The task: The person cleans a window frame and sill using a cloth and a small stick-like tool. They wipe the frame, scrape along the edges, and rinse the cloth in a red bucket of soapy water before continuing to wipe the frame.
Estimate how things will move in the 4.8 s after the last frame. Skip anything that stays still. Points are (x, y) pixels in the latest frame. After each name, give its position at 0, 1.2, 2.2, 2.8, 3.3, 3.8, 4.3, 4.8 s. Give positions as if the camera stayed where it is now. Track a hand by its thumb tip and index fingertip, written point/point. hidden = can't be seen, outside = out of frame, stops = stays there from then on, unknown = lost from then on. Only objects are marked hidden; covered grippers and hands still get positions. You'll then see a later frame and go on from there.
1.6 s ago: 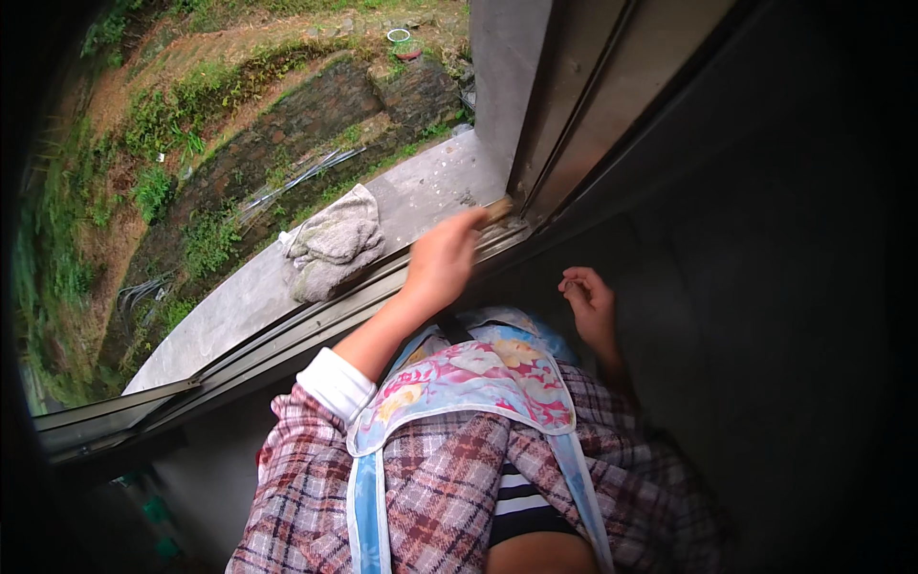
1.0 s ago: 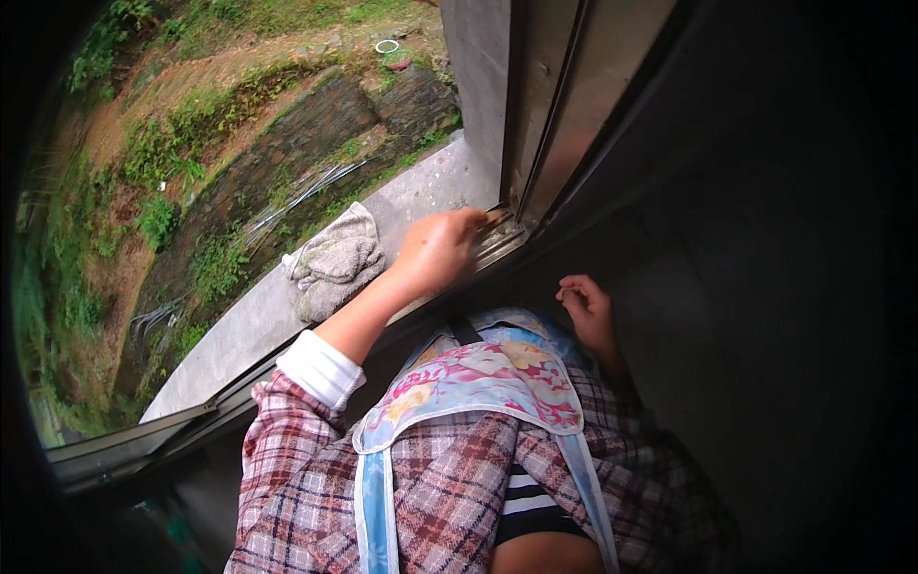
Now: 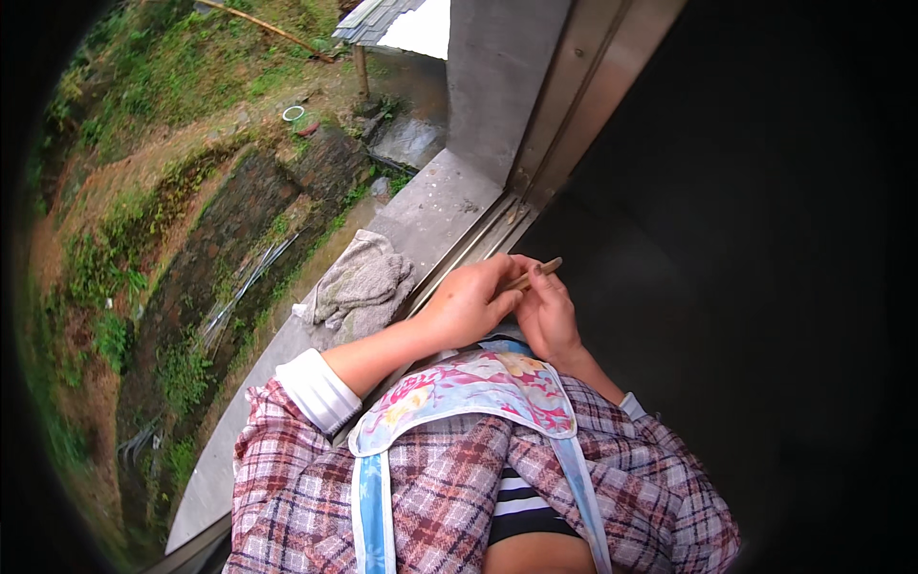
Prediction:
gray cleaning cloth: (359, 288) (359, 288) (412, 171) (278, 207) (393, 189) (314, 232) (254, 194) (307, 330)
small pointed wooden stick: (532, 276) (551, 314) (541, 309) (545, 312) (541, 292) (548, 243) (555, 170) (559, 70)
left hand: (510, 295)/(510, 275) (331, 192)/(329, 190) (477, 200)/(487, 184) (204, 159)/(224, 130) (273, 132)/(304, 105) (188, 146)/(197, 137) (114, 253)/(118, 247) (130, 329)/(139, 325)
right hand: (539, 265)/(512, 256) (543, 300)/(536, 296) (531, 298)/(524, 294) (531, 297)/(520, 297) (508, 298)/(506, 288) (451, 240)/(443, 221) (419, 61)/(408, 56) (512, 59)/(497, 50)

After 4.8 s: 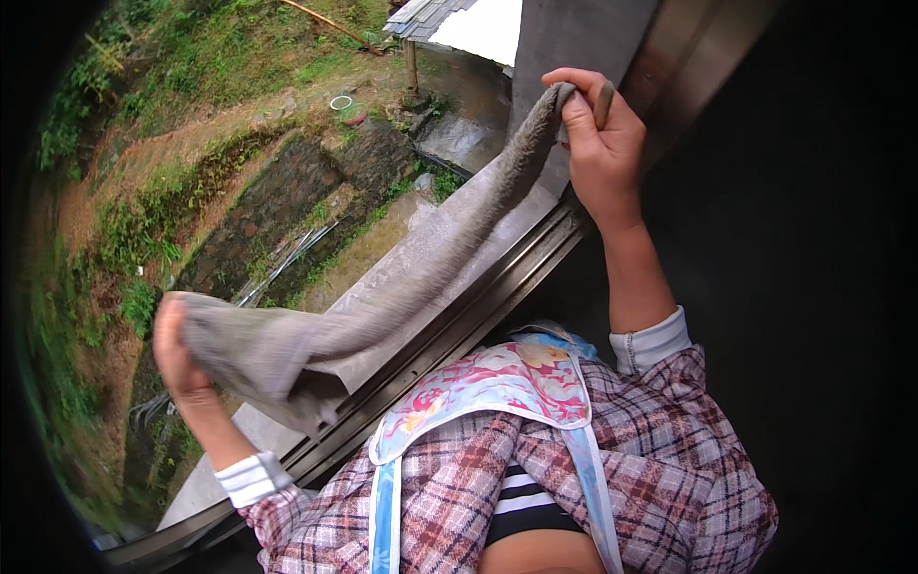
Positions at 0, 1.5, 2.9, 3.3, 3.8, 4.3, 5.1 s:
gray cleaning cloth: (366, 319) (437, 262) (421, 283) (405, 294) (429, 283) (407, 296) (414, 292)
small pointed wooden stick: (602, 105) (585, 310) (624, 296) (601, 305) (620, 309) (576, 315) (598, 318)
left hand: (174, 302)/(184, 300) (563, 243)/(553, 221) (560, 249)/(546, 223) (508, 269)/(502, 262) (567, 243)/(559, 217) (512, 299)/(510, 278) (556, 248)/(550, 215)
right hand: (562, 91)/(549, 81) (586, 309)/(581, 300) (612, 310)/(605, 306) (589, 318)/(581, 314) (605, 319)/(598, 317) (567, 330)/(560, 328) (587, 330)/(579, 327)

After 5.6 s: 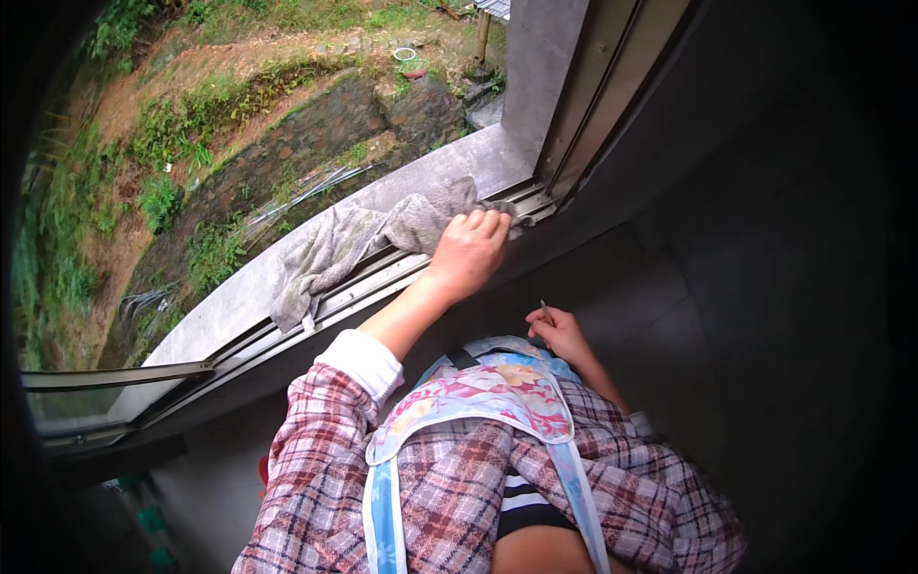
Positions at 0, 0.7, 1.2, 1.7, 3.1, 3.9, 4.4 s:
gray cleaning cloth: (380, 240) (415, 184) (385, 237) (309, 249) (503, 123) (193, 373) (237, 369)
small pointed wooden stick: (546, 313) (556, 309) (561, 319) (550, 322) hidden (345, 287) (341, 279)
left hand: (499, 248)/(504, 221) (400, 150)/(428, 139) (530, 216)/(532, 190) (286, 259)/(285, 257) (456, 104)/(471, 100) (222, 372)/(212, 367) (294, 361)/(281, 346)
right hand: (532, 324)/(527, 322) (547, 320)/(543, 318) (551, 327)/(547, 324) (540, 333)/(535, 332) (563, 341)/(559, 339) (316, 283)/(329, 288) (325, 282)/(334, 284)

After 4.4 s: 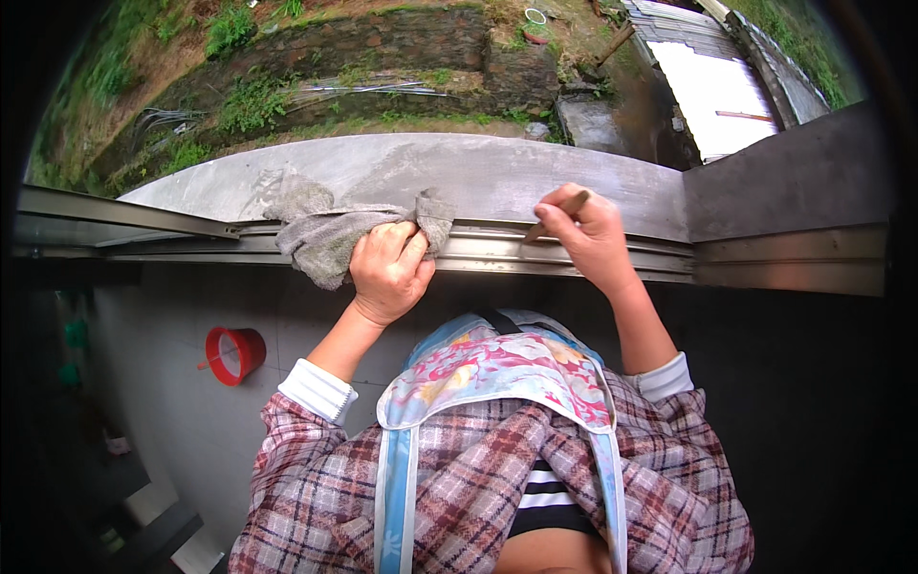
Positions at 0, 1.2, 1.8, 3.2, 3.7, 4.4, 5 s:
gray cleaning cloth: (341, 232) (356, 239) (538, 245) (580, 251) (617, 243) (664, 252) (708, 258)
small pointed wooden stick: (556, 217) (633, 281) (660, 320) (658, 350) (667, 359) (668, 358) (657, 360)
left hand: (421, 257)/(420, 235) (395, 278)/(395, 253) (587, 289)/(596, 278) (608, 282)/(621, 242) (661, 269)/(683, 242) (621, 224)/(643, 209) (689, 244)/(682, 230)
right hand: (540, 209)/(542, 215) (634, 269)/(629, 267) (664, 312)/(659, 311) (662, 342)/(657, 339) (674, 353)/(668, 349) (674, 350)/(666, 345) (662, 353)/(656, 348)

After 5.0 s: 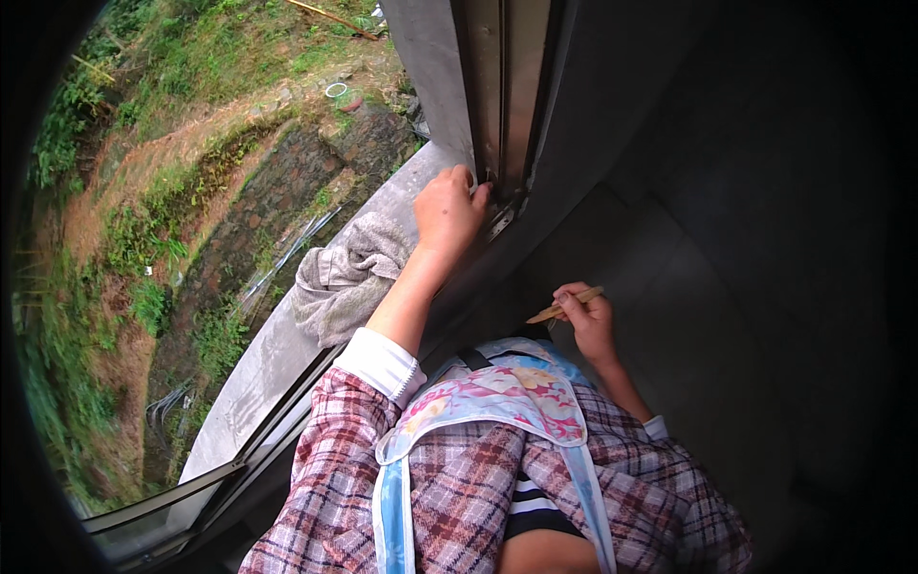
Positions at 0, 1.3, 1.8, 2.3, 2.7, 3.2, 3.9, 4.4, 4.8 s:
gray cleaning cloth: (349, 277) (349, 277) (349, 277) (349, 277) (349, 277) (349, 277) (349, 277) (394, 255) (432, 234)
small pointed wooden stick: (565, 304) (553, 305) (559, 305) (560, 308) (562, 308) (550, 311) (547, 312) (548, 302) (564, 291)
left hand: (484, 188)/(467, 184) (493, 222)/(500, 200) (488, 210)/(497, 190) (487, 204)/(495, 190) (485, 203)/(486, 198) (487, 208)/(490, 199) (332, 200)/(336, 186) (405, 159)/(417, 145) (420, 229)/(421, 182)
right hand: (563, 295)/(555, 295) (548, 295)/(540, 298) (554, 296)/(547, 298) (557, 298)/(549, 301) (556, 299)/(549, 303) (544, 303)/(537, 307) (539, 304)/(535, 309) (549, 299)/(539, 294) (562, 299)/(559, 288)

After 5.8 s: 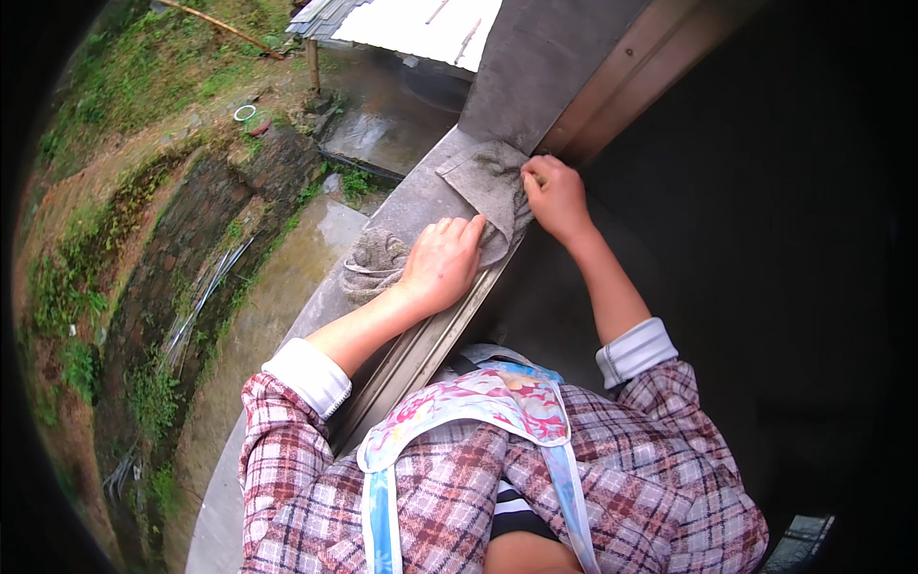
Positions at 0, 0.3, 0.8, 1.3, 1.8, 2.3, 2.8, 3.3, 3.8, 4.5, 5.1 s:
gray cleaning cloth: (462, 212) (499, 211) (534, 209) (523, 214) (541, 222) (520, 218) (520, 214) (519, 269) (484, 268) (534, 226) (528, 219)
small pointed wooden stick: (534, 179) (562, 197) (585, 213) (588, 222) (592, 232) (599, 202) (599, 205) (571, 267) (594, 226) (625, 265) (595, 222)
left hand: (474, 254)/(482, 219) (492, 264)/(507, 242) (530, 265)/(550, 229) (529, 258)/(537, 245) (544, 279)/(547, 249) (550, 274)/(557, 233) (555, 273)/(562, 231) (508, 281)/(513, 231) (449, 232)/(468, 230) (547, 276)/(542, 243) (548, 278)/(548, 245)
right hand: (524, 174)/(527, 172) (550, 199)/(546, 197) (580, 206)/(582, 199) (561, 160)/(560, 162) (583, 222)/(586, 213) (586, 194)/(585, 190) (588, 196)/(587, 192) (558, 257)/(548, 257) (586, 226)/(589, 219) (621, 264)/(621, 257) (588, 213)/(591, 209)

